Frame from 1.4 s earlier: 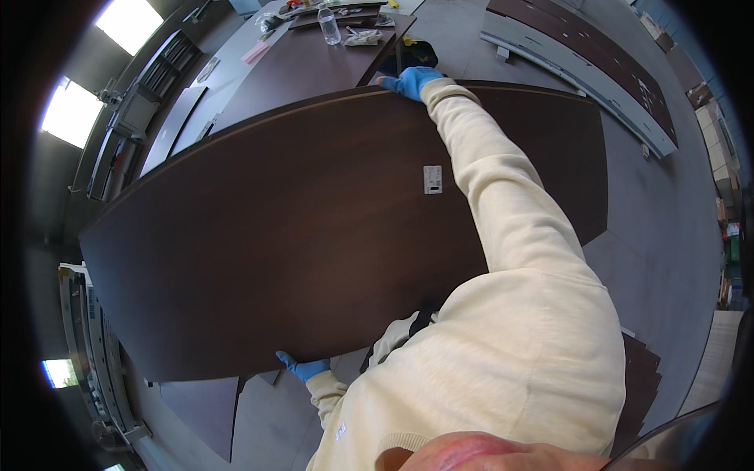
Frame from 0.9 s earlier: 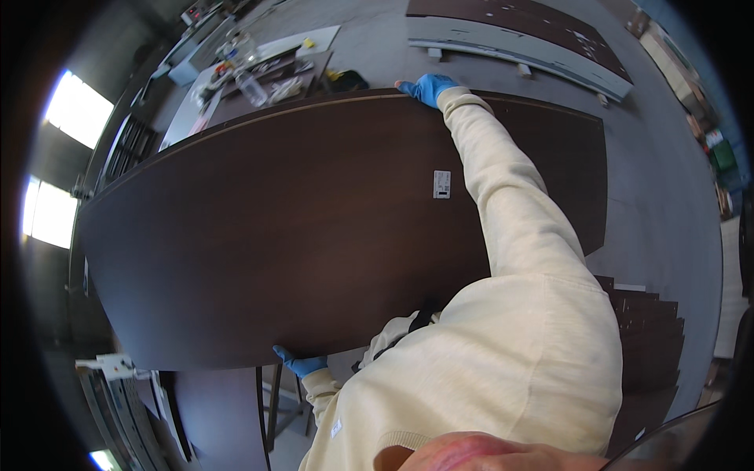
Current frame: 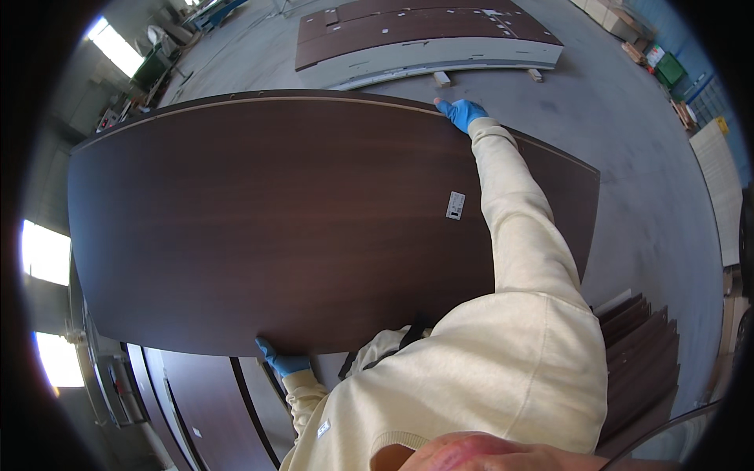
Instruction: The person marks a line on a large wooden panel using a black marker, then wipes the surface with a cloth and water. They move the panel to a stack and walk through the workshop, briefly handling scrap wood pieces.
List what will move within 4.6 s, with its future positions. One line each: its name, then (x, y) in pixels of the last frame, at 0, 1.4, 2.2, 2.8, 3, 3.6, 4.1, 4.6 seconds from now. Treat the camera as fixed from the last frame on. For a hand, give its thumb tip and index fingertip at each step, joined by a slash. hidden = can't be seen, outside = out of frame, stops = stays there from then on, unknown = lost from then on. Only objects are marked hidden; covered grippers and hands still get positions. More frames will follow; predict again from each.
large dark brown wooden panel: (336, 221) (414, 115) (410, 75) (479, 55) (488, 51) (488, 33) (490, 26) (484, 22)
left hand: (259, 339)/(269, 322) (287, 204)/(306, 199) (302, 152)/(323, 162) (383, 95)/(394, 111) (400, 85)/(411, 101) (420, 62)/(428, 78) (444, 59)/(449, 73) (456, 56)/(457, 65)
right hand: (434, 100)/(452, 113) (513, 54)/(529, 76) (471, 10)/(488, 26) (522, 15)/(533, 29) (526, 16)/(537, 30) (514, 1)/(525, 12) outside/(511, 1) outside

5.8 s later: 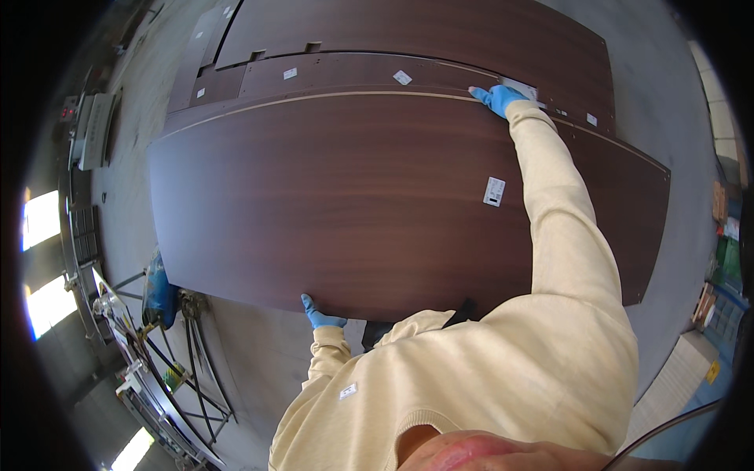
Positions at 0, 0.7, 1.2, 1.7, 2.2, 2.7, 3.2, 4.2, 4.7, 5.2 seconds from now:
large dark brown wooden panel: (389, 198) (378, 177) (373, 155) (375, 151) (378, 148) (394, 158) (374, 148) (354, 147) (361, 148) (361, 148)
left hand: (302, 293)/(323, 285) (303, 253)/(321, 252) (297, 219)/(315, 222) unknown
right hand: (472, 88)/(494, 99) (463, 90)/(482, 96) (454, 76)/(476, 86) (450, 73)/(469, 81) (436, 72)/(452, 79) (433, 73)/(454, 83) (456, 78)/(451, 76) (454, 78)/(470, 87) (451, 78)/(469, 86) (446, 78)/(465, 87)

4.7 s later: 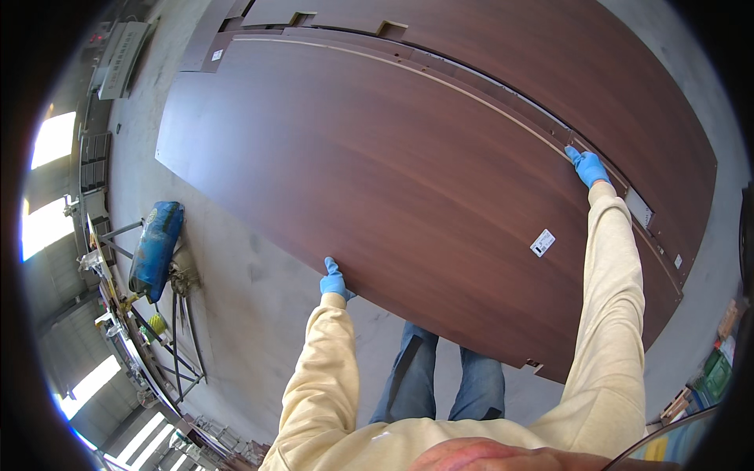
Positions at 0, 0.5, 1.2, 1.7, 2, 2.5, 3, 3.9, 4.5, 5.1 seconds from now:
large dark brown wooden panel: (418, 191) (418, 192) (435, 195) stops
left hand: (328, 255)/(337, 269) (326, 258)/(337, 270) (300, 278)/(314, 279) (387, 342)/(387, 330) (406, 350)/(405, 335) (453, 380)/(454, 365) (488, 417)/(486, 402) (546, 428)/(542, 417) (569, 426)/(564, 419) (581, 402)/(577, 398)
right hand: (566, 146)/(578, 161) (562, 146)/(575, 162) (578, 107)/(576, 120) (531, 306)/(529, 305) (522, 397)/(517, 391) (473, 440)/(467, 436) (488, 457)/(480, 452) (573, 453)/(569, 448) (633, 422)/(630, 417) (662, 379)/(661, 370)

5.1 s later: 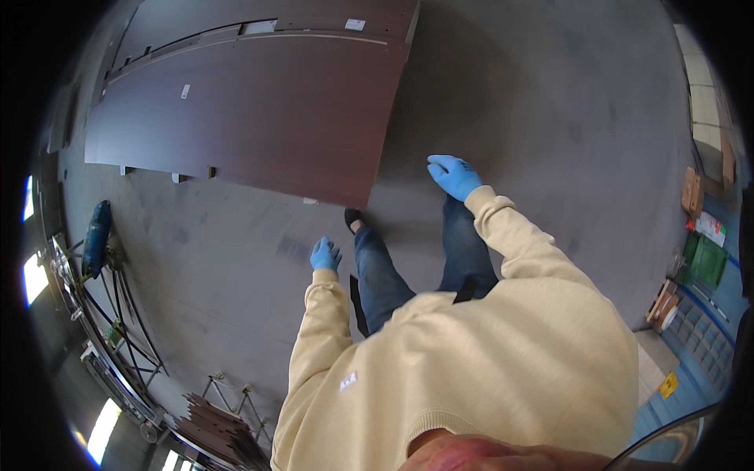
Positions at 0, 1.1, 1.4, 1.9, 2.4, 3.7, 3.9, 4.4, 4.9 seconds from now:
large dark brown wooden panel: (183, 115) (277, 104) (275, 102) (274, 102) (274, 102) (271, 98) (265, 115) (338, 134) (329, 123)
left hand: (325, 235)/(327, 234) (355, 203)/(331, 208) (350, 207)/(331, 209) (353, 204)/(332, 207) (351, 205)/(328, 209) (354, 200)/(330, 206) (359, 203)/(335, 207) (366, 194)/(334, 202) (364, 196)/(336, 201)
right hand: (431, 165)/(433, 158) (387, 71)/(400, 55) (384, 71)/(400, 53) (384, 69)/(400, 50) (381, 68)/(401, 50) (381, 66)/(401, 49) (373, 72)/(388, 53) (368, 99)/(361, 78) (368, 189)/(346, 176)

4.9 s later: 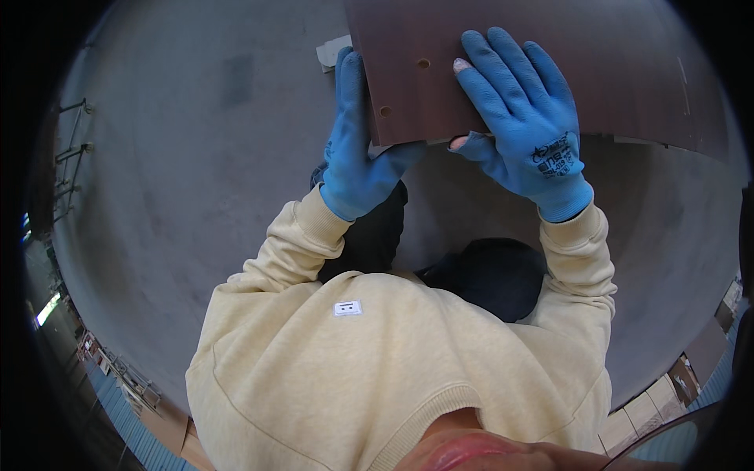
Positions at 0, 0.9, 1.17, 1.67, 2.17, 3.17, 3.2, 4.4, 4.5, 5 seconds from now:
large dark brown wooden panel: (507, 24) (498, 28) (492, 5) outside outside outside stops
left hand: (404, 136)/(361, 57) (387, 120)/(376, 54) (404, 128)/(354, 52) (400, 142)/(351, 56) outside (156, 241)/(149, 211) (145, 259)/(137, 232) unknown
right hand: (444, 140)/(458, 59) (436, 137)/(446, 61) (439, 132)/(445, 60) (442, 140)/(452, 67) (471, 2)/outside (465, 28)/outside (455, 21)/outside unknown

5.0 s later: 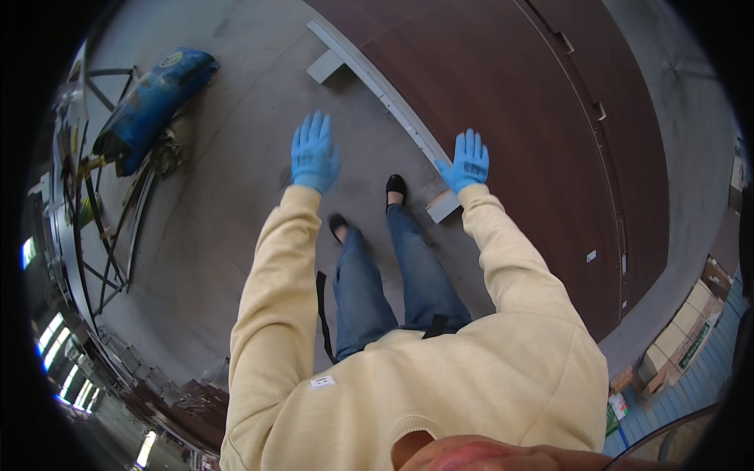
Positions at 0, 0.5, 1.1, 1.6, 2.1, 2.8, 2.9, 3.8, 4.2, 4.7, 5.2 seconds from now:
large dark brown wooden panel: (542, 188) (454, 70) (441, 62) (445, 59) (499, 65) (438, 64) stops
left hand: (334, 146)/(329, 116) (364, 56)/(374, 29) (369, 61)/(377, 36) (366, 57)/(378, 35) (358, 51)/(373, 38) (319, 128)/(306, 105) (312, 158)/(303, 150) (194, 127)/(214, 137) (175, 72)/(184, 76) (166, 51)/(168, 58) unknown
right hand: (439, 161)/(461, 134) (416, 117)/(448, 97) (417, 120)/(446, 102) (416, 121)/(443, 101) (415, 123)/(442, 100) (412, 115)/(439, 89) (391, 105)/(418, 83) (196, 94)/(196, 101) (312, 30)/(311, 35) outside outside

